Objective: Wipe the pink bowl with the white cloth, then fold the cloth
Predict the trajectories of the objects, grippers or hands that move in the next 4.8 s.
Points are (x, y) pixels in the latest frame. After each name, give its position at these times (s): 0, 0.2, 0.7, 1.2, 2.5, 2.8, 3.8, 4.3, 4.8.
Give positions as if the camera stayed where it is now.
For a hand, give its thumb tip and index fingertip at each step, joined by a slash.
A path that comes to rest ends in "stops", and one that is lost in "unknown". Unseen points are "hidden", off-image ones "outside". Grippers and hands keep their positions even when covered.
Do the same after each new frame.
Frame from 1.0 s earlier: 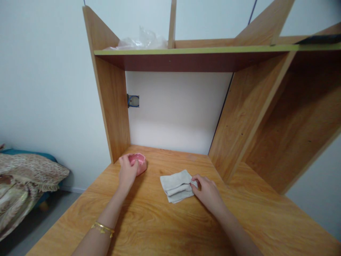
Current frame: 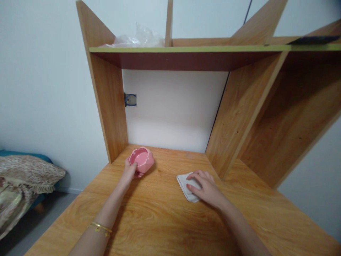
pink bowl: (142, 161) (157, 169) (173, 186) (173, 187) (176, 186) (181, 174) (176, 180) (178, 174) (178, 184)
white cloth: (190, 186) (191, 185) (191, 181) (187, 187) (190, 195) (190, 190) (189, 194) (187, 193) (191, 200)
left hand: (140, 163)/(136, 157) (153, 168)/(150, 162) (165, 180)/(167, 174) (174, 184)/(173, 170) (178, 200)/(174, 174) (181, 194)/(167, 165) (175, 189)/(168, 168) (180, 189)/(168, 166) (180, 199)/(173, 171)
right hand: (192, 188)/(189, 181) (190, 200)/(189, 185) (193, 171)/(194, 178) (183, 182)/(185, 169) (187, 182)/(191, 163) (191, 177)/(199, 162) (188, 181)/(192, 162) (183, 179)/(196, 164) (185, 183)/(192, 164)

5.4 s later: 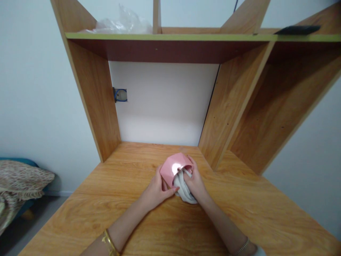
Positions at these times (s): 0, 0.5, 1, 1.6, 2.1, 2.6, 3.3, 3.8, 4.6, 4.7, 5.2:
pink bowl: (175, 169) (175, 174) (173, 169) (172, 177) (173, 169) (173, 173) (175, 167) (172, 177) (171, 178) (170, 178) (175, 166)
left hand: (178, 188)/(165, 163) (175, 191)/(167, 166) (172, 180)/(159, 159) (173, 186)/(166, 164) (171, 179)/(161, 160) (175, 185)/(165, 162) (174, 181)/(163, 160) (173, 186)/(165, 166) (171, 185)/(166, 166) (171, 184)/(166, 165) (176, 184)/(164, 163)

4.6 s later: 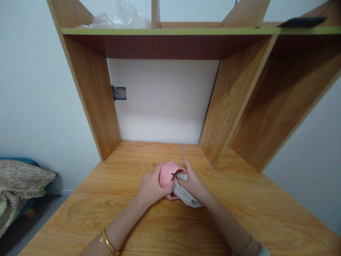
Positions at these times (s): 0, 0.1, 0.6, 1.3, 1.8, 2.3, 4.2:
pink bowl: (171, 176) (171, 176) (175, 164) (171, 177) (173, 169) (170, 175) (179, 169)
white cloth: (185, 191) (184, 191) (184, 187) (187, 195) (186, 191) (185, 185) (171, 202)
left hand: (171, 183)/(166, 164) (171, 182)/(166, 163) (176, 181)/(164, 161) (171, 184)/(167, 164) (174, 182)/(163, 160) (169, 179)/(165, 163) (169, 174)/(169, 169)
right hand: (178, 178)/(181, 158) (179, 176)/(181, 158) (182, 168)/(189, 154) (177, 178)/(185, 155) (183, 171)/(188, 156) (182, 168)/(190, 150) (190, 167)/(187, 159)

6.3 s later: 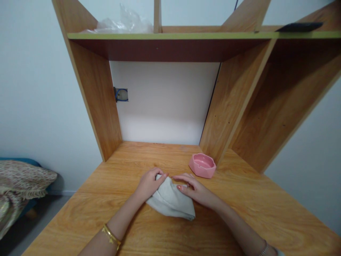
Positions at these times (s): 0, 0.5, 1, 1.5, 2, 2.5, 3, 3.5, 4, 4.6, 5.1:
white cloth: (171, 199) (170, 196) (170, 196) (177, 189) (180, 191) (187, 192) (189, 195) (189, 196) (200, 194) (214, 190) (214, 190)
left hand: (167, 175)/(165, 180) (163, 174)/(161, 173) (161, 172)/(158, 174) (161, 177)/(153, 182) (162, 180)/(159, 185) (171, 179)/(168, 180) (170, 182)/(169, 181) (174, 202)/(172, 181) (177, 195)/(175, 187) (177, 195)/(174, 192) (163, 179)/(165, 171)
right hand: (178, 188)/(172, 179) (177, 190)/(174, 177) (179, 186)/(176, 184) (184, 179)/(184, 180) (185, 178)/(190, 183) (192, 177)/(196, 184) (191, 184)/(199, 189) (199, 179)/(205, 182) (210, 192)/(222, 194) (217, 171)/(222, 173) (165, 194)/(166, 174)

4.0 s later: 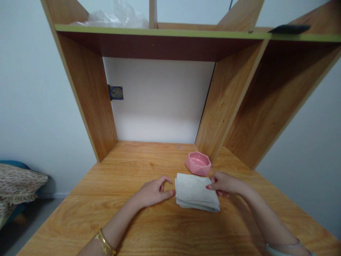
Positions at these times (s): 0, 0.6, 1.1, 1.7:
white cloth: (197, 192) (209, 187) stops
left hand: (174, 193)/(172, 185) (174, 193)/(171, 191) (160, 178)/(162, 170) (163, 185)/(160, 173)
right hand: (206, 190)/(218, 191) (213, 169)/(217, 171) (162, 193)/(163, 173) (162, 194)/(165, 176)

